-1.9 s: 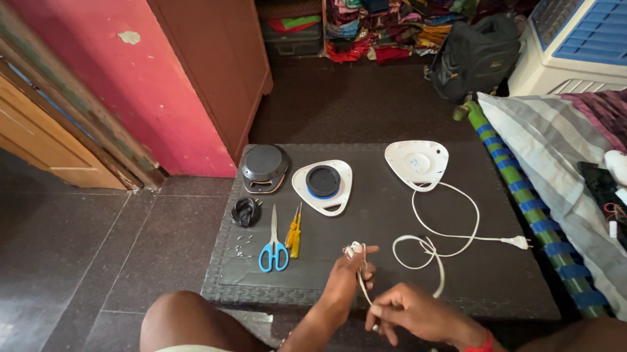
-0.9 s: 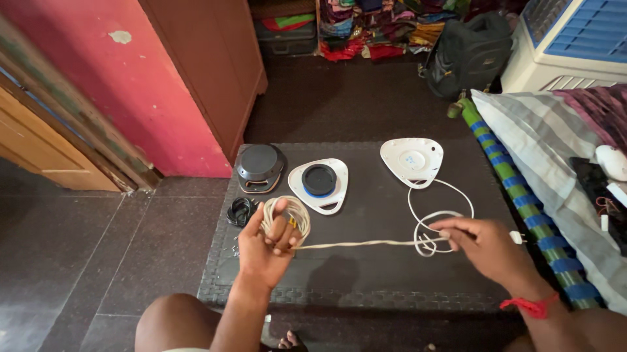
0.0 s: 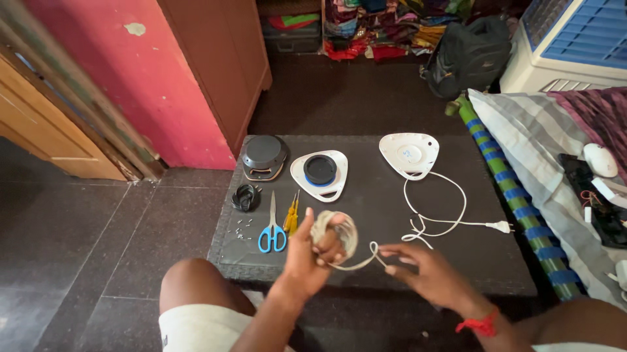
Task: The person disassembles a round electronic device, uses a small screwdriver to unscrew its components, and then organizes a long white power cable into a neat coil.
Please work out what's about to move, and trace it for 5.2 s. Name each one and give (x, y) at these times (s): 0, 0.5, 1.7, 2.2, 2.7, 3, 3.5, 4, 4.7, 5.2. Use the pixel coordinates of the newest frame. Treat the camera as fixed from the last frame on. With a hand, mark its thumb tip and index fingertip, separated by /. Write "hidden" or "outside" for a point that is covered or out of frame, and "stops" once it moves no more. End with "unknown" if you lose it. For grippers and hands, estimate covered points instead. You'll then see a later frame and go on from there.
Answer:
long white power cable: (345, 233) (366, 242) (385, 267) (355, 239) (377, 243) (378, 259) (347, 227) (381, 241) (386, 265) (369, 246)
left hand: (308, 210)/(340, 220) (329, 218)/(360, 234) (384, 252)/(396, 284) (348, 232)/(366, 239) (348, 220)/(385, 228) (371, 239)/(396, 266) (345, 220)/(361, 219) (374, 228)/(398, 243) (402, 272)/(404, 287) (385, 259)/(379, 257)
right hand: (388, 270)/(381, 248) (380, 265)/(396, 256) (397, 250)/(407, 266) (374, 274)/(359, 268) (389, 269)/(399, 282) (417, 227)/(427, 240) (365, 268)/(353, 257) (403, 259)/(406, 257) (429, 224)/(421, 226) (473, 191)/(464, 191)

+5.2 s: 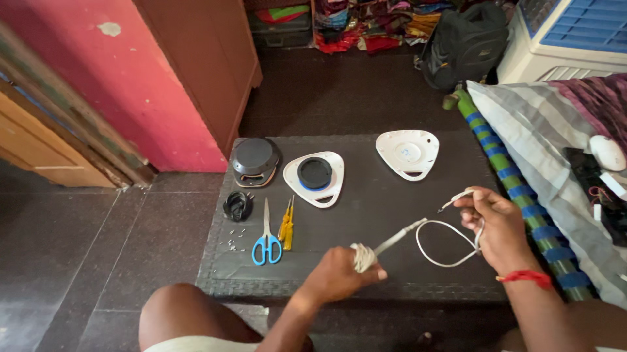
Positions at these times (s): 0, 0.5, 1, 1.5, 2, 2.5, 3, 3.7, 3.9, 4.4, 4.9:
long white power cable: (364, 257) (331, 229) (340, 228) (329, 226) (333, 235) (344, 238) (343, 232) (362, 252) (372, 277) (372, 276) (344, 245)
left hand: (382, 275)/(375, 271) (359, 239)/(338, 246) (355, 243)/(356, 215) (333, 221)/(343, 204) (343, 227)/(357, 236) (323, 218)/(347, 212) (311, 214)/(337, 206) (337, 237)/(345, 253) (369, 279)/(369, 294) (368, 258)/(370, 289) (364, 244)/(356, 237)
right hand: (476, 193)/(465, 193) (433, 244)/(425, 251) (376, 293)/(374, 299) (372, 268)/(370, 283) (383, 281)/(362, 282) (417, 234)/(422, 204) (367, 261)/(365, 268) (365, 285)/(367, 292) (381, 270)/(388, 276) (381, 267)/(379, 271) (373, 271)/(374, 244)

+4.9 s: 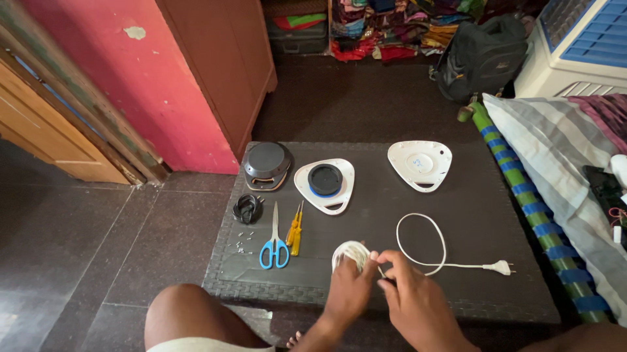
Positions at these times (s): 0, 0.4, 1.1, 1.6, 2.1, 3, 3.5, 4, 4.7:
long white power cable: (353, 254) (344, 242) (334, 231) (302, 223) (318, 233) (323, 236) (316, 237) (358, 252) (380, 268)
left hand: (374, 254)/(365, 247) (365, 250)/(366, 240) (296, 218)/(310, 224) (260, 209)/(276, 215) (277, 216)/(293, 227) (285, 219)/(302, 231) (279, 223)/(294, 234) (326, 234)/(346, 252) (352, 246)/(370, 268)
right hand: (382, 282)/(384, 255) (371, 297)/(371, 288) (391, 302)/(398, 303) (471, 220)/(461, 217) (473, 221)/(469, 203) (450, 263)/(452, 261) (465, 241)/(496, 211) (364, 286)/(362, 256) (358, 308)/(353, 287)

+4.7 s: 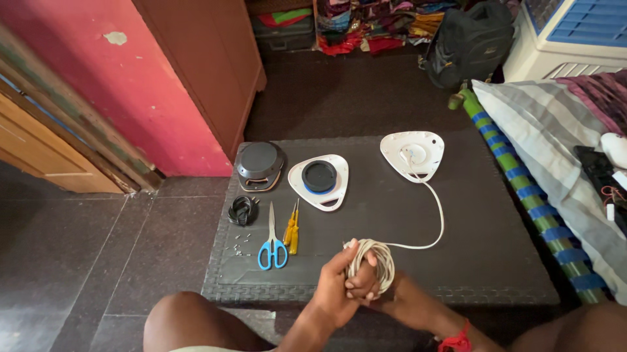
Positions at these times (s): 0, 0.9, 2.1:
long white power cable: (380, 262) (361, 251) (352, 250)
left hand: (350, 241)/(369, 263) (342, 229)/(371, 255) (338, 231)/(371, 236)
right hand: (360, 302)/(354, 282) (380, 302)/(390, 315) (374, 296)/(362, 300)

